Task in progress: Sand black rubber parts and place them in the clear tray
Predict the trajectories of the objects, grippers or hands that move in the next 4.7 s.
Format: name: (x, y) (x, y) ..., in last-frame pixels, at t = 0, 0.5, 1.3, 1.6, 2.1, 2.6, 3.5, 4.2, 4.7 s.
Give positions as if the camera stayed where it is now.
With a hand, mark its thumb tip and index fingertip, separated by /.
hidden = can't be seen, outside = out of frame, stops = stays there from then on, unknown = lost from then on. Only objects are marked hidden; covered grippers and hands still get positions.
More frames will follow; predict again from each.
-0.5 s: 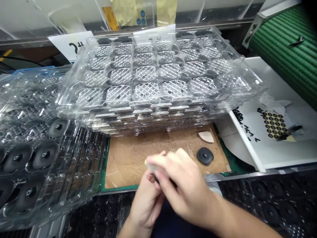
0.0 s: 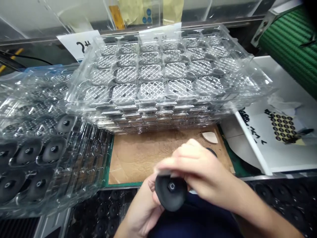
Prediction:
black rubber part: (171, 190) (167, 193) (152, 161) (155, 162) (164, 178) (166, 176) (159, 168) (147, 159) (155, 162)
cream wedge-shaped sanding pad: (164, 172) (166, 162) (166, 156) (170, 161) (156, 160) (171, 189) (169, 186) (169, 167) (154, 166)
left hand: (169, 191)/(175, 173) (166, 185)/(172, 162) (142, 164)/(149, 149) (145, 167)/(151, 149) (162, 184)/(160, 154) (163, 185)/(162, 155) (154, 179)/(151, 152) (139, 163)/(136, 144) (154, 170)/(150, 151)
right hand: (170, 176)/(153, 179) (167, 168)/(151, 168) (172, 155)/(169, 151) (171, 160)/(168, 158) (167, 172)/(154, 168) (176, 186)/(163, 188) (173, 177)/(162, 177) (168, 162)/(164, 163) (166, 174)/(153, 174)

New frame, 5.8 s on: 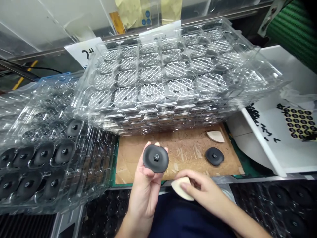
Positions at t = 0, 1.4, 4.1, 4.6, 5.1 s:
black rubber part: (156, 159) (170, 182) (160, 177) (143, 175) (126, 174)
cream wedge-shaped sanding pad: (183, 188) (162, 163) (157, 171) (131, 146) (113, 156)
left hand: (149, 166)/(148, 145) (163, 179)/(176, 166) (159, 173)/(165, 159) unknown
right hand: (180, 184)/(175, 182) (172, 164)/(157, 168) (171, 166)/(157, 160) (134, 147)/(127, 153) (122, 156)/(112, 159)

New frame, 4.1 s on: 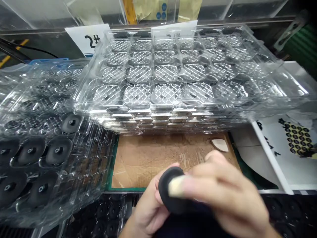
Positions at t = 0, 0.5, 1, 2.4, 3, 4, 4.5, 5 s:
black rubber part: (174, 190) (155, 188) (136, 185) (189, 190) (179, 186) (192, 207) (190, 204) (189, 201)
cream wedge-shaped sanding pad: (177, 187) (142, 152) (122, 163) (186, 177) hidden (184, 189) (190, 188) (180, 177)
right hand: (193, 182)/(178, 175) (147, 154)/(137, 160) (134, 165)/(120, 166) (197, 177)/(178, 184) (189, 171)/(181, 169) (211, 198)/(191, 194) (202, 202)/(181, 207) (199, 190)/(175, 193)

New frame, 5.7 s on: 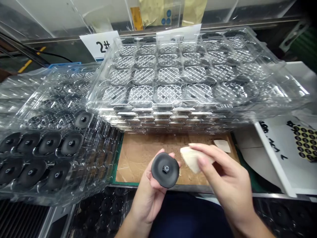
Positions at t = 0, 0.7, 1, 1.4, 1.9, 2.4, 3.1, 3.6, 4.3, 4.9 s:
black rubber part: (165, 170) (172, 179) (175, 187) (181, 185) (182, 185) (180, 172) (184, 179) (187, 193) (175, 175) (179, 180)
cream wedge-shaped sanding pad: (192, 159) (176, 163) (190, 156) (211, 166) (178, 167) (227, 166) (198, 178) (184, 178) (162, 177) (178, 162)
left hand: (159, 179)/(162, 154) (165, 190)/(169, 157) (164, 197)/(177, 164) (168, 194)/(185, 163) (176, 193)/(183, 168) (180, 186)/(174, 154) (177, 188)/(177, 158) (179, 191)/(181, 163) (168, 193)/(170, 157) (171, 192)/(171, 158)
right hand: (193, 159)/(185, 149) (190, 176)/(174, 170) (196, 155)/(185, 151) (211, 164)/(203, 155) (196, 183)/(180, 171) (227, 165)/(219, 151) (207, 180)/(193, 174) (192, 173)/(175, 175) (191, 191)/(173, 178) (203, 173)/(185, 163)

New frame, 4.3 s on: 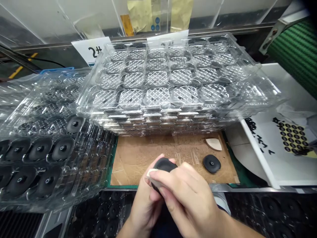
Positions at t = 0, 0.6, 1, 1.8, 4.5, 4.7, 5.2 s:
black rubber part: (164, 173) (167, 177) (169, 195) (158, 187) hidden hidden hidden
cream wedge-shaped sanding pad: (153, 177) (168, 161) (154, 184) (166, 160) stops
left hand: (154, 190)/(161, 157) (157, 189)/(161, 157) (163, 189)/(172, 166) (152, 208)/(147, 162) unknown
right hand: (175, 187)/(158, 176) (186, 169)/(171, 161) (167, 186)/(151, 193) (175, 169)/(168, 168) (145, 201)/(145, 201) (157, 178)/(158, 169) outside

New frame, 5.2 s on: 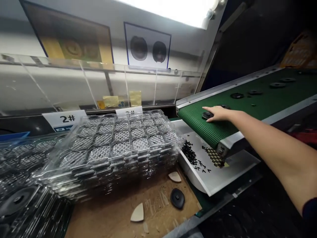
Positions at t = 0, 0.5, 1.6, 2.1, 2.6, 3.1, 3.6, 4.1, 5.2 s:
cream wedge-shaped sanding pad: (138, 213) (138, 213) (137, 196) (130, 230) (129, 215) (128, 203) (151, 212) (148, 223) (162, 210)
black rubber part: (208, 115) (169, 204) (114, 212) (126, 219) (136, 229) (133, 224) (121, 209) (121, 212) (130, 212)
right hand: (203, 115)/(201, 109) (177, 219)/(162, 186) (131, 200)/(127, 194) (134, 219)/(123, 220) (128, 205)/(120, 216) (131, 199)/(123, 199) (151, 222)/(146, 209) (145, 219)/(142, 215) (158, 199)/(155, 201)

